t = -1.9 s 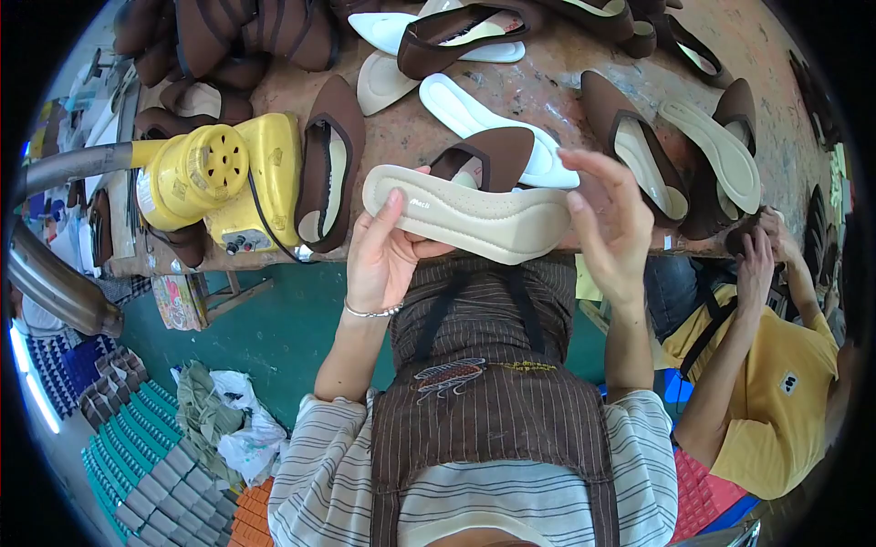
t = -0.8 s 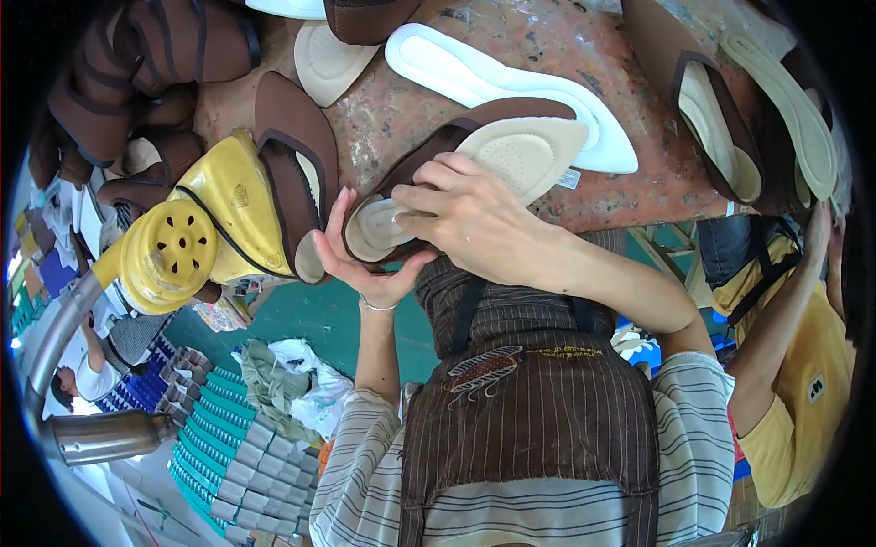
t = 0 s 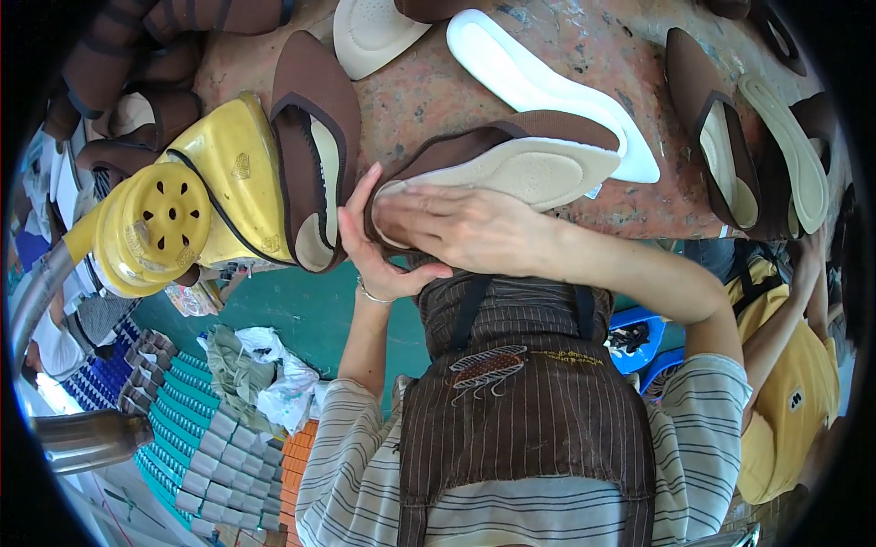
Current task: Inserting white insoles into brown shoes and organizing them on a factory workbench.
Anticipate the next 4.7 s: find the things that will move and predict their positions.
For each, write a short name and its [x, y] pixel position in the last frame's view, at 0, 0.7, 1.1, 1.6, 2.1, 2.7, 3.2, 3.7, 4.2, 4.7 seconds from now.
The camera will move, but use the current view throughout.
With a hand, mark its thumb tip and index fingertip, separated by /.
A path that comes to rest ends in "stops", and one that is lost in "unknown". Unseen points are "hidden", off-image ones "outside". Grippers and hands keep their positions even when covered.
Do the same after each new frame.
beige and white insole: [495, 178] [500, 172] [530, 174] [525, 181] [533, 185] [538, 177] [541, 193] [557, 166] [548, 207] [491, 204]
brown pointed flat shoe: [486, 161] [488, 159] [520, 169] [515, 175] [520, 178] [558, 149] [560, 146] [560, 147] [566, 147] [513, 199]
left hand: [454, 272]/[326, 208] [431, 233]/[410, 209] [521, 211]/[480, 151] [522, 178]/[477, 172] [540, 264]/[447, 163] [564, 235]/[486, 211] [567, 233]/[494, 201] [566, 233]/[491, 198] [554, 225]/[494, 192] [424, 230]/[450, 188]
right hand: [433, 239]/[402, 215] [489, 229]/[460, 209] [507, 242]/[592, 153] [520, 190]/[583, 148] [537, 132]/[603, 57] [556, 152]/[540, 99] [538, 136]/[556, 99] [533, 143]/[546, 97] [544, 121]/[544, 106] [497, 275]/[510, 213]

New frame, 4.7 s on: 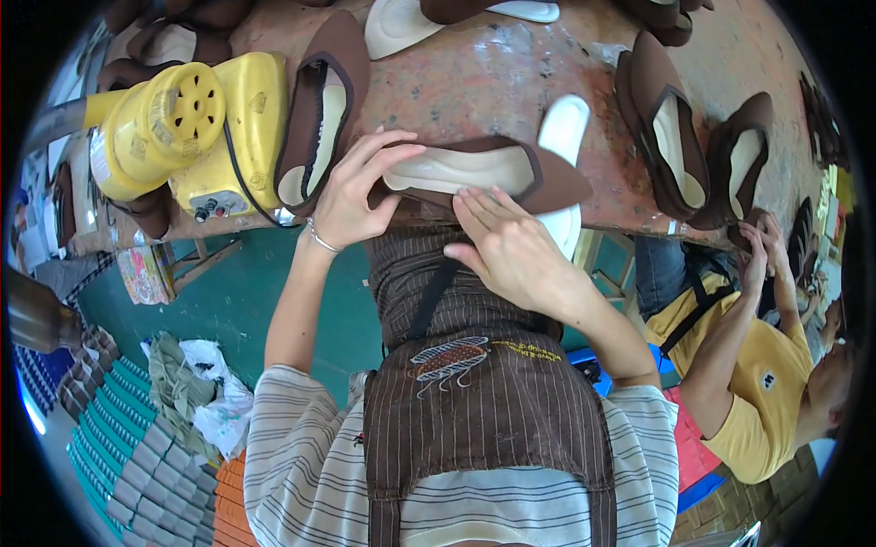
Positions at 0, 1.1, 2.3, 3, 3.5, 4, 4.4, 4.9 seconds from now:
beige and white insole: [461, 171] [453, 174] hidden outside stops
brown pointed flat shoe: [479, 174] [483, 176] hidden outside stops
white insole: [561, 148] [561, 148] [566, 162] [667, 213] [756, 221] [688, 263] [646, 186] [569, 247]
stack of two brown shoes: [662, 126] [662, 126] [662, 126] [662, 126] [624, 125] [531, 149] [490, 121] [467, 71]
stack of three brown shoes: [739, 161] [739, 161] [739, 161] [739, 161] [739, 161] [702, 188] [641, 32] [404, 28]
left hand: [398, 200]/[428, 154] [404, 186]/[410, 151] outside [616, 61]/[606, 43] [631, 168]/[620, 153] [507, 219]/[523, 170] [499, 188]/[451, 136] [504, 159]/[468, 99]
right hand: [460, 245]/[475, 190] [468, 215]/[484, 170] [568, 165]/[573, 168] [657, 220]/[649, 177] [739, 207]/[747, 209] [687, 227]/[689, 208] [619, 175]/[625, 121] [564, 211]/[556, 145]

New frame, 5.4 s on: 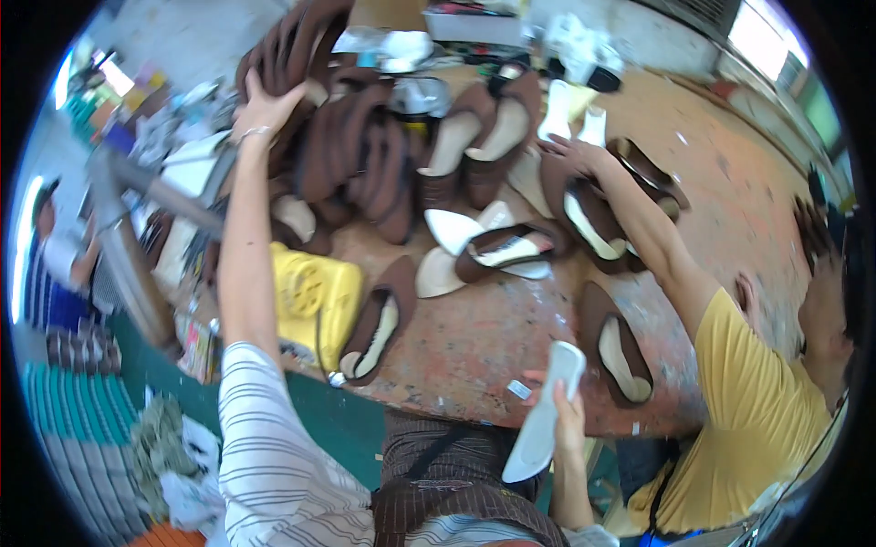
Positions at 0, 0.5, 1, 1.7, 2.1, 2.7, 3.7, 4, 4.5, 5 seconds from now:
white insole: [545, 413] [562, 401] [583, 391] [494, 378] [482, 384] [482, 380] [497, 371] [484, 409] [487, 398] [490, 390]
brown pointed flat shoe: [586, 212] [586, 212] [578, 229] [472, 372] [471, 375] [474, 373] [495, 360] [493, 364] [500, 360] [501, 360]
stack of two brown shoes: [281, 85] [306, 119] [292, 159] stops
stack of three brown shoes: [301, 41] [348, 75] [342, 87] stops
left hand: [313, 87]/[255, 70] [351, 104]/[320, 82] [593, 288]/[576, 270] [448, 404]/[417, 361] [451, 419]/[391, 362] [427, 393]/[429, 364] [474, 372]/[467, 359] [476, 432]/[448, 371] [495, 426]/[453, 388] [502, 430]/[455, 388]
right hand: [562, 377]/[550, 358] [581, 368]/[577, 347] [623, 357]/[590, 341] [456, 395]/[449, 381] [439, 398]/[431, 383] [435, 409]/[420, 393] [507, 351]/[528, 330] [480, 434]/[480, 418] [481, 411]/[480, 381] [482, 405]/[481, 380]

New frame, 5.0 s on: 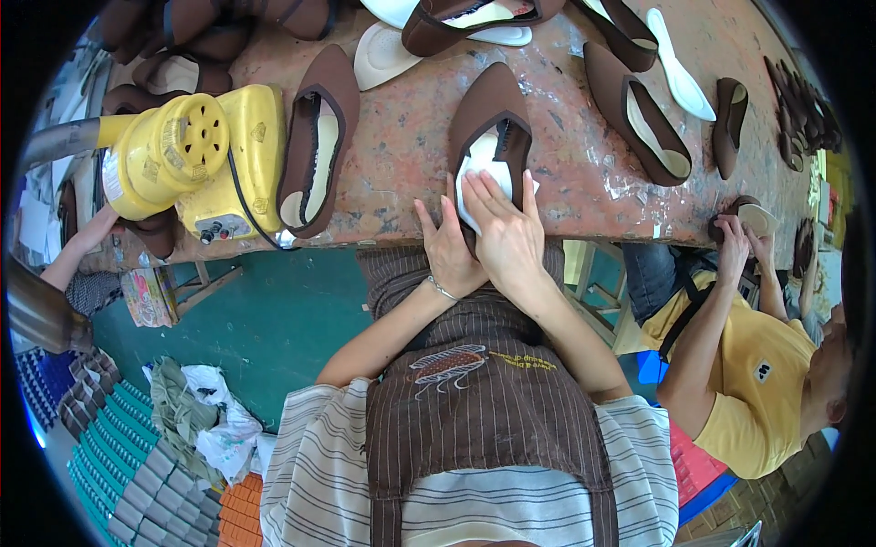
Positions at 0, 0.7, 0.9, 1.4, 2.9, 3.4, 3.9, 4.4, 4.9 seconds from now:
white insole: [482, 194] [490, 199] [490, 189] [494, 209] hidden [436, 184] hidden hidden hidden
brown pointed flat shoe: [489, 153] [499, 160] [504, 162] [505, 165] [475, 212] [442, 158] [456, 158] [452, 128] hidden
brown pointed flat shoe: [637, 115] [637, 115] [637, 115] [637, 115] [637, 115] [636, 128] [463, 124] [447, 99] hidden
left hand: [507, 243]/[440, 198] [511, 240]/[444, 187] [514, 238]/[446, 185] [511, 244]/[446, 193] [417, 214]/[428, 171] [420, 234]/[386, 195] [423, 174]/[441, 181] [410, 164]/[404, 133] unknown
right hand: [478, 215]/[469, 182] [493, 157]/[507, 127] [487, 169]/[509, 131] [498, 143]/[505, 139] [429, 238]/[412, 200] [646, 189]/[651, 183] [451, 218]/[454, 205] [542, 221]/[525, 211] [523, 162]/[508, 145]

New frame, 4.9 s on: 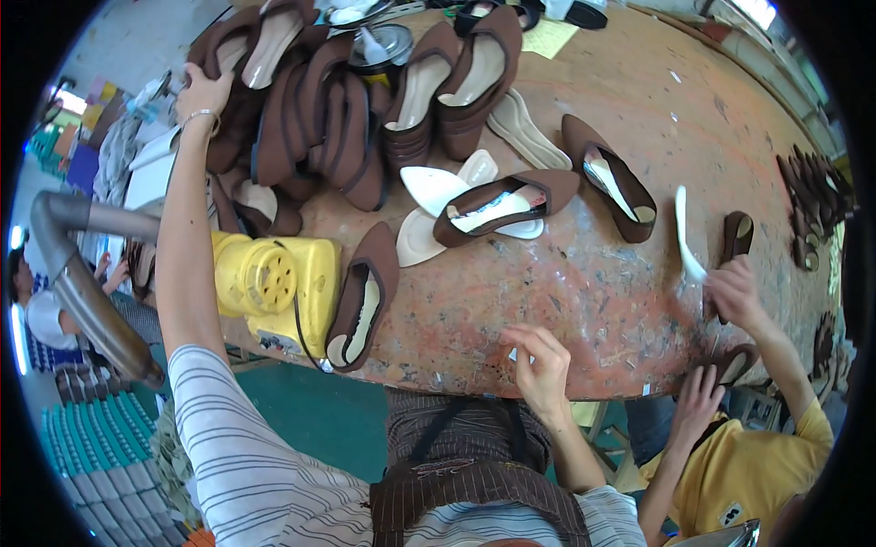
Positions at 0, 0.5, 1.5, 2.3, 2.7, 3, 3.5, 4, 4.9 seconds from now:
brown pointed flat shoe: [226, 62] [216, 65] [212, 79] [212, 79] [212, 79] [212, 79] hidden hidden hidden
brown pointed flat shoe: [504, 205] [507, 235] [503, 303] [509, 297] [467, 362] [472, 364] [441, 374] [464, 367] [469, 369]
beige and white insole: [527, 133] [527, 133] [523, 130] [649, 326] [647, 388] [620, 362] [510, 364] [472, 373] [475, 365]
white insole: [452, 198] [452, 198] [487, 228] [492, 273] stops
left hand: [221, 67]/[180, 60] [231, 57]/[191, 52] [459, 229]/[453, 159] [462, 338]/[460, 330] [421, 391]/[421, 381] [435, 390]/[411, 348] [442, 396]/[380, 350] [441, 407]/[365, 352] [414, 369]/[413, 348]
right hand: [522, 342]/[510, 329] [498, 274]/[500, 266] [542, 158]/[558, 129] [663, 333]/[656, 315] [678, 367]/[675, 348] [663, 350]/[656, 309] [488, 382]/[478, 357] [432, 387]/[423, 371] [455, 388]/[444, 364]

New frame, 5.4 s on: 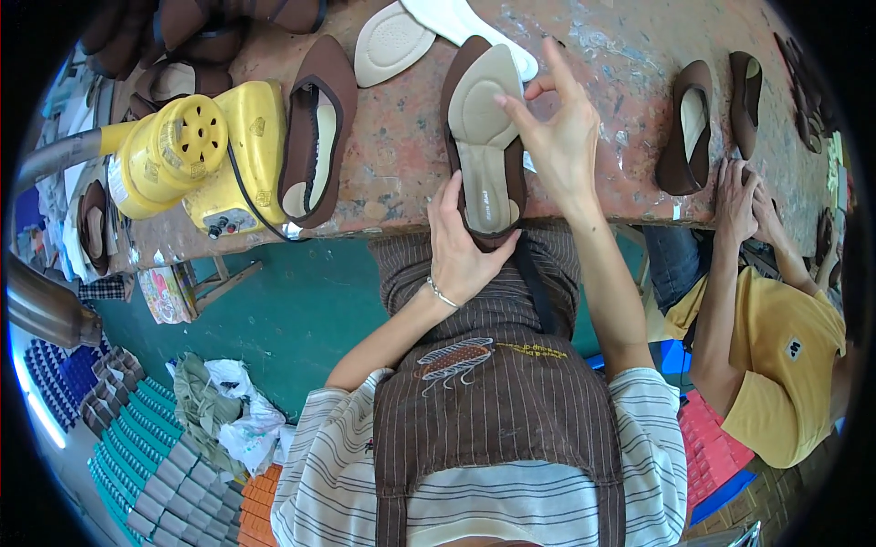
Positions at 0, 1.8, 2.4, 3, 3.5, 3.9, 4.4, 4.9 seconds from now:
brown pointed flat shoe: [483, 144] [506, 130] [496, 130] [474, 196] [496, 197] [493, 192] [447, 123] [409, 94]
beige and white insole: [486, 137] [498, 135] [495, 173] [451, 189] [481, 184] [475, 183] [438, 162] hidden
stack of two brown shoes: [686, 129] [686, 129] [686, 129] [686, 129] [686, 129] [667, 128] [677, 78] [462, 41]
left hand: [509, 234]/[461, 177] [522, 220]/[443, 159] [511, 216]/[449, 154] [418, 204]/[424, 150] [423, 200]/[425, 150] [448, 176]/[441, 134] [418, 152]/[406, 127] [448, 141]/[361, 48]
right hand: [499, 111]/[540, 55] [473, 143]/[487, 102] [486, 125]/[486, 115] [513, 250]/[475, 182] [432, 224]/[412, 190] [674, 167]/[700, 147] [662, 158]/[657, 115] [520, 186]/[499, 140]

